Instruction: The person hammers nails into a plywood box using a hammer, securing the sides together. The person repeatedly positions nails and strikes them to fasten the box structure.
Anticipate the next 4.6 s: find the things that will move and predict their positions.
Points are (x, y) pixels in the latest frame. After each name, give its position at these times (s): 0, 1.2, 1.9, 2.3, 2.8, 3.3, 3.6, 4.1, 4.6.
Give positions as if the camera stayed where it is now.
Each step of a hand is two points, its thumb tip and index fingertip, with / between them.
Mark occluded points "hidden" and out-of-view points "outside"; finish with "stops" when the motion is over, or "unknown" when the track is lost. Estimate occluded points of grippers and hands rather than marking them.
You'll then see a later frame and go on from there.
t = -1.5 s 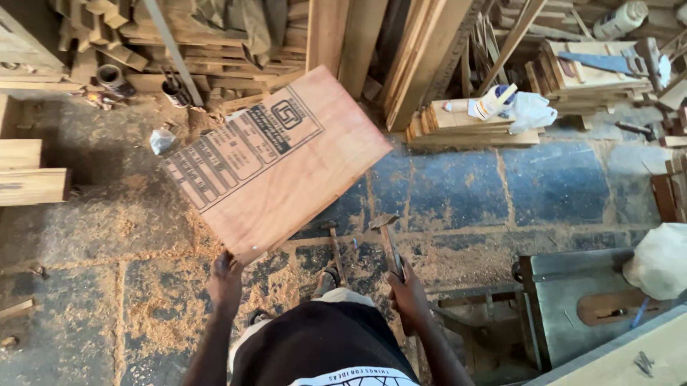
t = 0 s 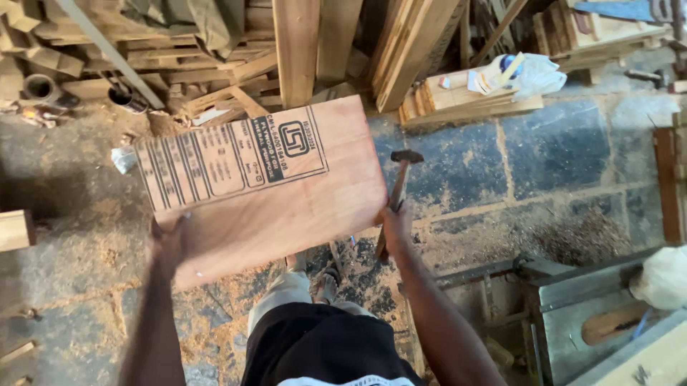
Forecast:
plywood box with printed stamp: (266, 188) hidden hidden (418, 229) (334, 172) (295, 165) (300, 165) (303, 162) (305, 158)
hammer with dark flat handle: (398, 188) (553, 327) (491, 345) (480, 244) (367, 137) (339, 123) stops
left hand: (190, 213)/(168, 204) (586, 275)/(590, 270) (607, 370)/(602, 360) unknown
right hand: (383, 208)/(388, 202) (538, 347)/(547, 339) (504, 313)/(489, 321) (505, 213)/(485, 222) (395, 131)/(376, 131) (381, 103)/(367, 91) (388, 123)/(367, 103) (387, 119)/(371, 107) (388, 117)/(373, 111)

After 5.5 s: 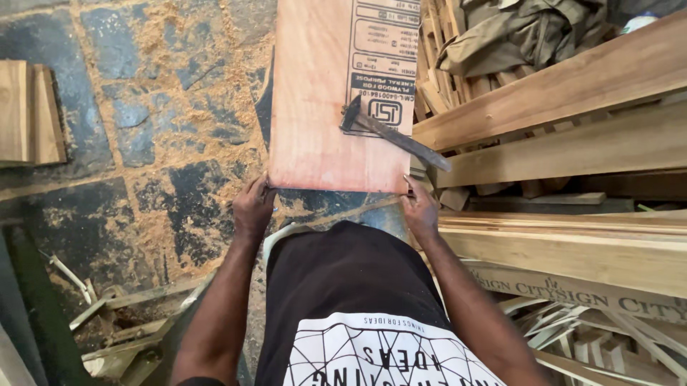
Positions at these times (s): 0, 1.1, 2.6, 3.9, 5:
right hand: (402, 197)/(407, 176) (402, 197)/(405, 179) (405, 191)/(420, 178) (403, 189)/(419, 174) (414, 195)/(427, 178)

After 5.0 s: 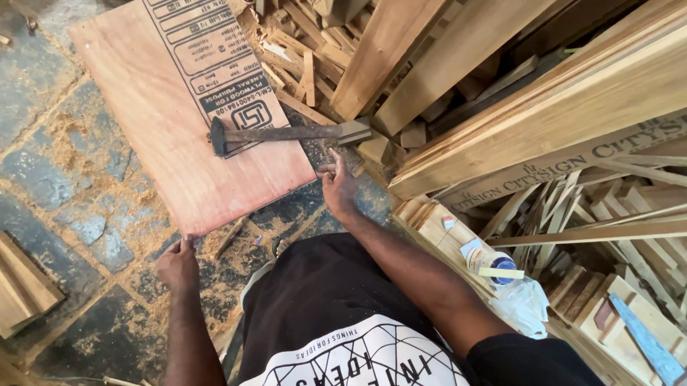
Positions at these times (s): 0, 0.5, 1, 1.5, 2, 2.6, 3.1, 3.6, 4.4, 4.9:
plywood box with printed stamp: (193, 107) (195, 110) (199, 110) (198, 113) (199, 113) (200, 112) (197, 112) (195, 115) (205, 142) (216, 159)
left hand: (188, 235)/(188, 240) (189, 236)/(184, 240) (189, 234)/(190, 236) (191, 234)/(187, 239) (192, 235)/(192, 240) (190, 232)/(182, 237) (191, 238)/(188, 243) (190, 237)/(186, 237) (185, 243)/(173, 234) (195, 242)/(178, 234)

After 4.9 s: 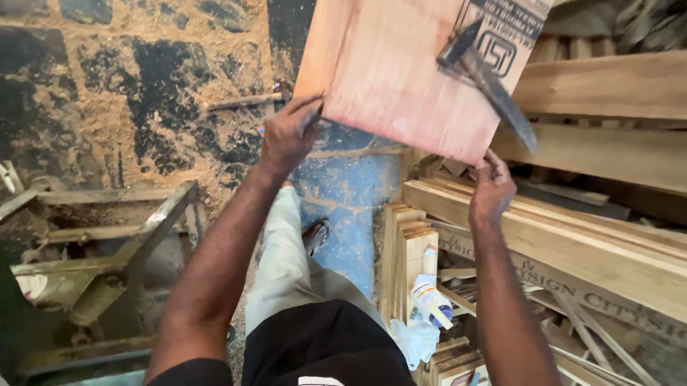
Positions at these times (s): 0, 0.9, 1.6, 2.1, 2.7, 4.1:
plywood box with printed stamp: (419, 59) (411, 129) (414, 129) (411, 118) (409, 103) (422, 109)
right hand: (479, 160)/(484, 150) (474, 161)/(484, 146) (472, 162)/(483, 146) (469, 163)/(484, 146) (476, 168)/(496, 151) (505, 136)/(530, 109)

